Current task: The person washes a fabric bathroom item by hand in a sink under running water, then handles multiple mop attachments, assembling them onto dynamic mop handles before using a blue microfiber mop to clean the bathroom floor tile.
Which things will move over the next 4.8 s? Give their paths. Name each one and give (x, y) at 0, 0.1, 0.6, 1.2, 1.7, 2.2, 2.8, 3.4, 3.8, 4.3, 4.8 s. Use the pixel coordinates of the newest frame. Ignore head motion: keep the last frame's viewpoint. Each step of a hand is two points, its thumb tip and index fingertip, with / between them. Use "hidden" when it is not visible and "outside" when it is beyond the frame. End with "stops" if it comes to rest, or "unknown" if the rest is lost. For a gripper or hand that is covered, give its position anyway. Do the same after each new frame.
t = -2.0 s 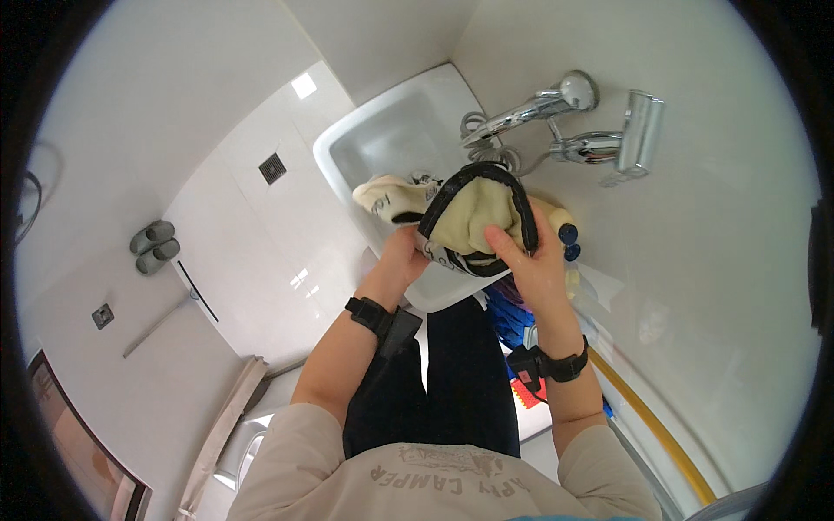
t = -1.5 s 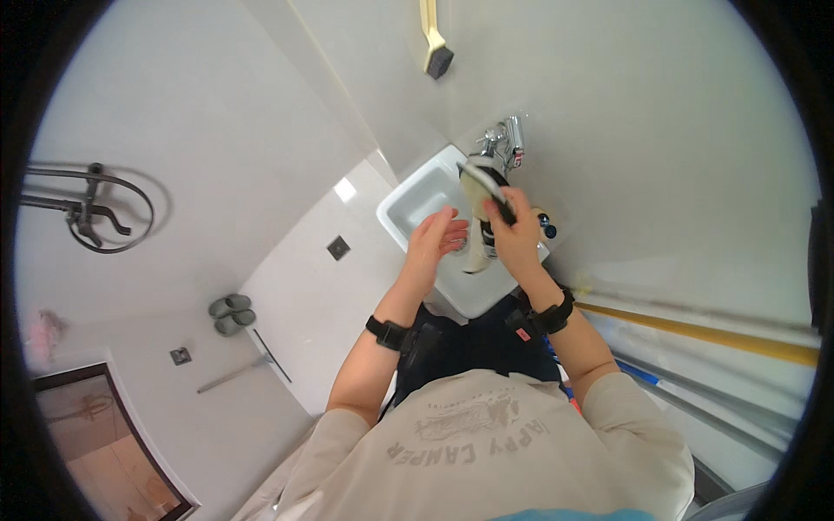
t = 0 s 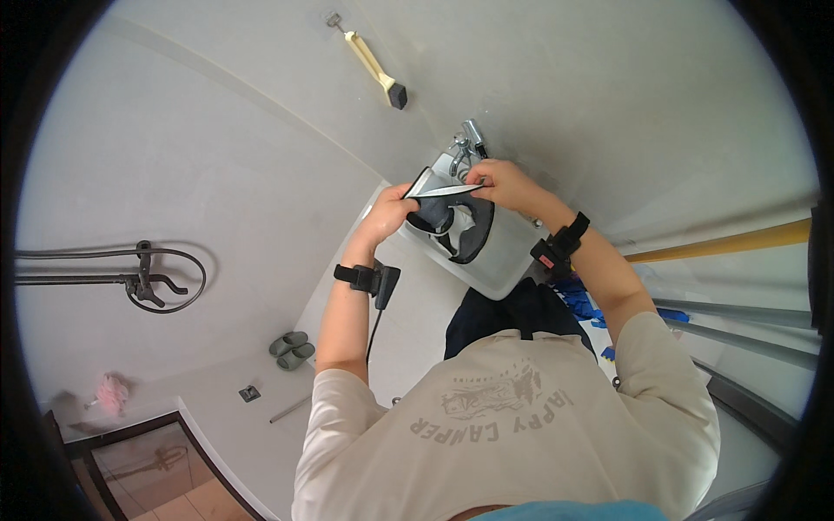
gray, cream and black fabric sun visor: (451, 219) (452, 217) (450, 218) (437, 202) (459, 197) (456, 210) (432, 197) (449, 203) (450, 198) (435, 233) (426, 210)
left hand: (416, 205)/(426, 195) (415, 207)/(430, 193) (400, 205)/(426, 190) (397, 211)/(390, 200) (429, 197)/(435, 201) (396, 194)/(397, 180) (365, 193)/(368, 190) (396, 198)/(408, 206) (412, 192)/(420, 184) (413, 187)/(425, 190) (420, 225)/(405, 218)
right hand: (472, 195)/(471, 186) (475, 194)/(473, 184) (452, 198)/(426, 173) (443, 187)/(445, 178) (479, 187)/(486, 178) (488, 187)/(492, 188) (470, 156)/(472, 166) (446, 157)/(450, 164) (473, 162)/(474, 164) (457, 209)/(435, 194) (442, 206)/(443, 198)

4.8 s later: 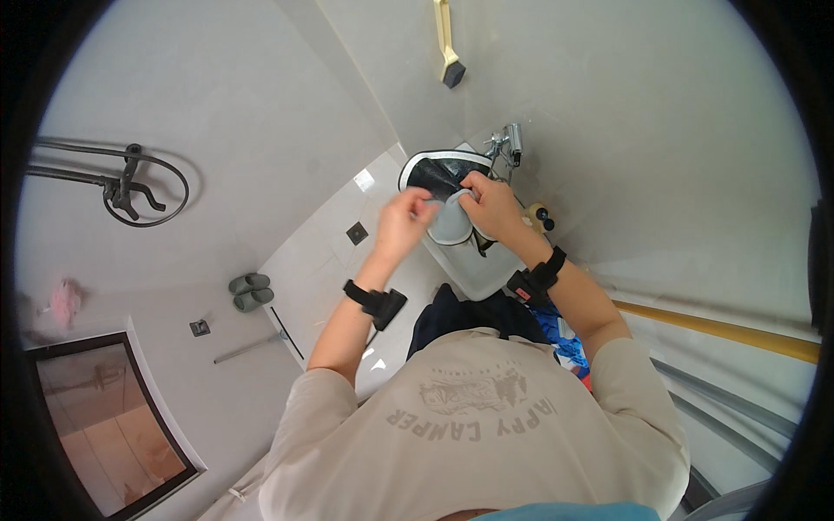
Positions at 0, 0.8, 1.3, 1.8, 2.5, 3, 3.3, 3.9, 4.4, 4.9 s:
gray, cream and black fabric sun visor: (446, 194) (462, 179) (436, 178) (458, 218) (473, 213) (478, 190) (478, 198) (483, 204) (494, 203) (474, 204)
left hand: (433, 207)/(421, 195) (440, 171)/(445, 164) (393, 178)/(396, 167) (425, 195)/(437, 191) (473, 173)/(480, 193) (461, 175)/(470, 191) (462, 182)/(470, 201) (470, 195)/(484, 200) (464, 187)/(473, 182) (451, 198)/(458, 193)
right hand: (464, 197)/(466, 188) (454, 209)/(449, 178) (474, 199)/(483, 197) (489, 220)/(484, 212) (503, 196)/(500, 198) (494, 187)/(519, 175) (485, 189)/(492, 193) (493, 199)/(494, 201) (517, 199)/(514, 200) (493, 181)/(493, 188)

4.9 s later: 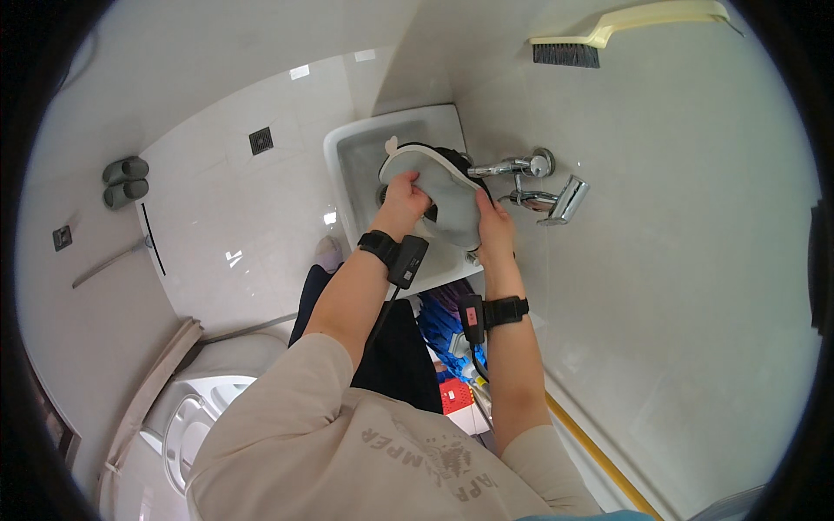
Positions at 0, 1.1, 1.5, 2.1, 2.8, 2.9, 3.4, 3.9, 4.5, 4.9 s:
gray, cream and black fabric sun visor: (442, 198) (455, 181) (444, 170) (440, 178) (464, 197) (464, 196) (434, 173) (445, 181) (456, 192) (464, 217)
left hand: (415, 172)/(426, 168) (445, 152)/(459, 158) (460, 169)/(471, 190) (447, 176)/(466, 190) (432, 144)/(453, 143) (422, 145)/(447, 141) (440, 164)/(442, 161) (448, 179)/(450, 205) (443, 166)/(465, 172) (457, 188)/(468, 193)
right hand: (487, 194)/(478, 196) (493, 196)/(495, 197) (475, 169)/(482, 168) (476, 164)/(482, 169) (511, 212)/(509, 205) (513, 214)/(509, 207) (466, 198)/(482, 184) (469, 162)/(475, 164) (482, 214)/(493, 202) (500, 213)/(489, 203)

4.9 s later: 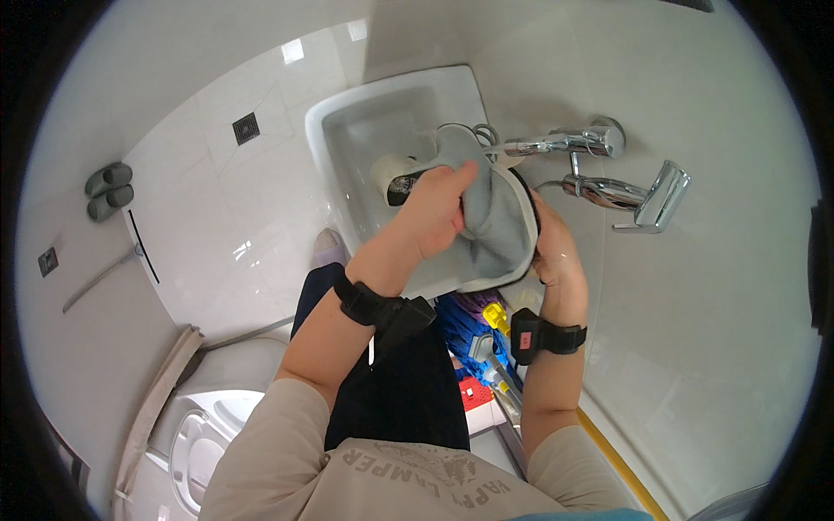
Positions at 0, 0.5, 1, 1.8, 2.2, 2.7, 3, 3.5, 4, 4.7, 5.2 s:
gray, cream and black fabric sun visor: (482, 203) (468, 182) (472, 189) (469, 190) (475, 198) (462, 186) (458, 192) (463, 200) (448, 172) (435, 142) (432, 152)
left hand: (470, 165)/(486, 170) (477, 159)/(502, 167) (473, 144)/(498, 156) (467, 152)/(486, 159) (456, 151)/(473, 156) (441, 143)/(468, 178) (439, 141)/(469, 176) (447, 153)/(450, 187) (484, 178)/(463, 186) (440, 132)/(466, 142) (447, 144)/(472, 147)
right hand: (530, 197)/(513, 183) (517, 201)/(510, 181) (504, 189)/(502, 170) (494, 185)/(492, 168) (526, 159)/(495, 159) (513, 164)/(499, 164) (493, 166)/(484, 157) (498, 173)/(486, 168) (481, 146)/(473, 155) (476, 164)/(478, 173) (479, 149)/(479, 160)

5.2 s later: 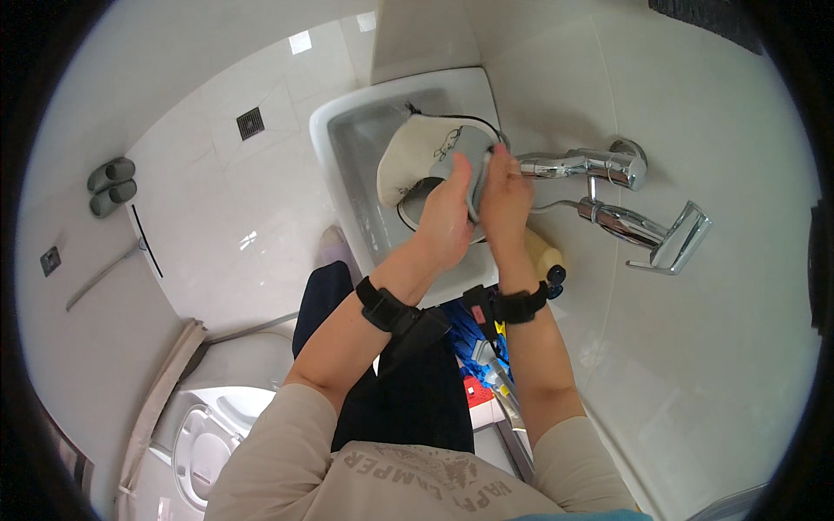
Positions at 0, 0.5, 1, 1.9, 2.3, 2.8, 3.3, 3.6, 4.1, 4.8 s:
gray, cream and black fabric sun visor: (443, 162) (458, 159) (464, 170) (471, 156) (475, 165) (460, 149) (459, 145) (470, 150) (469, 166) (481, 179)
left hand: (460, 157)/(486, 158) (511, 178)/(502, 157) (426, 120)/(458, 124) (465, 138)/(496, 131) (459, 133)/(476, 131) (440, 131)/(469, 140) (457, 135)/(484, 137) (461, 135)/(494, 143) (494, 166)/(509, 170) (463, 140)/(494, 153)
right hand: (492, 161)/(492, 170) (523, 158)/(502, 155) (510, 200)/(507, 190) (535, 156)/(512, 145) (531, 178)/(520, 160) (492, 174)/(490, 170) (496, 146)/(494, 153) (493, 162)/(506, 153) (515, 169)/(523, 155) (478, 195)/(493, 178)

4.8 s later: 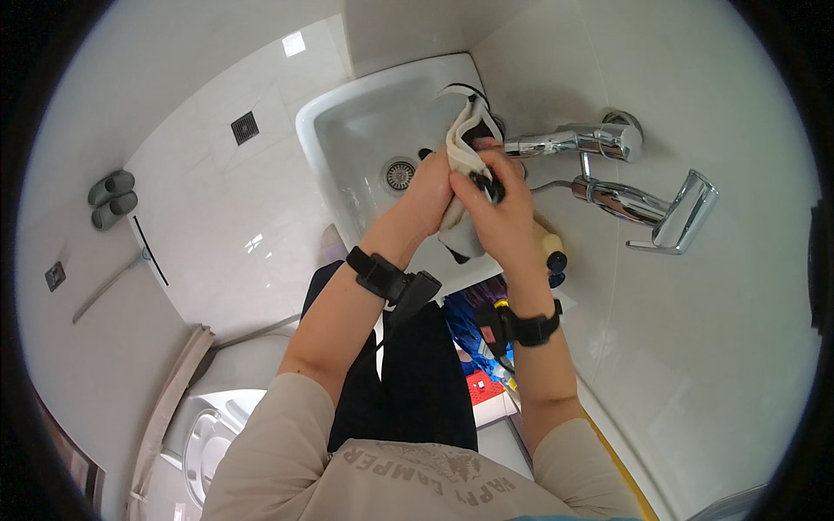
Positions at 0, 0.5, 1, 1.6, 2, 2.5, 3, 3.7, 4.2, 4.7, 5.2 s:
gray, cream and black fabric sun visor: (467, 163) (471, 155) (459, 156) (478, 180) (479, 166) (470, 152) (470, 157) (474, 135) (474, 131) (481, 139) (442, 129)
left hand: (444, 124)/(479, 136) (446, 120)/(490, 138) (476, 157)/(484, 158) (421, 116)/(439, 115) (466, 159)/(483, 164) (477, 162)/(479, 157) (447, 127)/(427, 123) (462, 140)/(429, 95) (456, 91)/(460, 96) (462, 103)/(467, 113) (412, 113)/(445, 123)
right hand: (463, 180)/(478, 161) (471, 148)/(493, 129) (477, 140)/(486, 142) (532, 191)/(536, 169) (505, 142)/(508, 141) (492, 126)/(494, 124) (515, 142)/(502, 130) (501, 133)/(496, 122) (499, 142)/(504, 137) (519, 139)/(506, 132) (463, 148)/(476, 130)

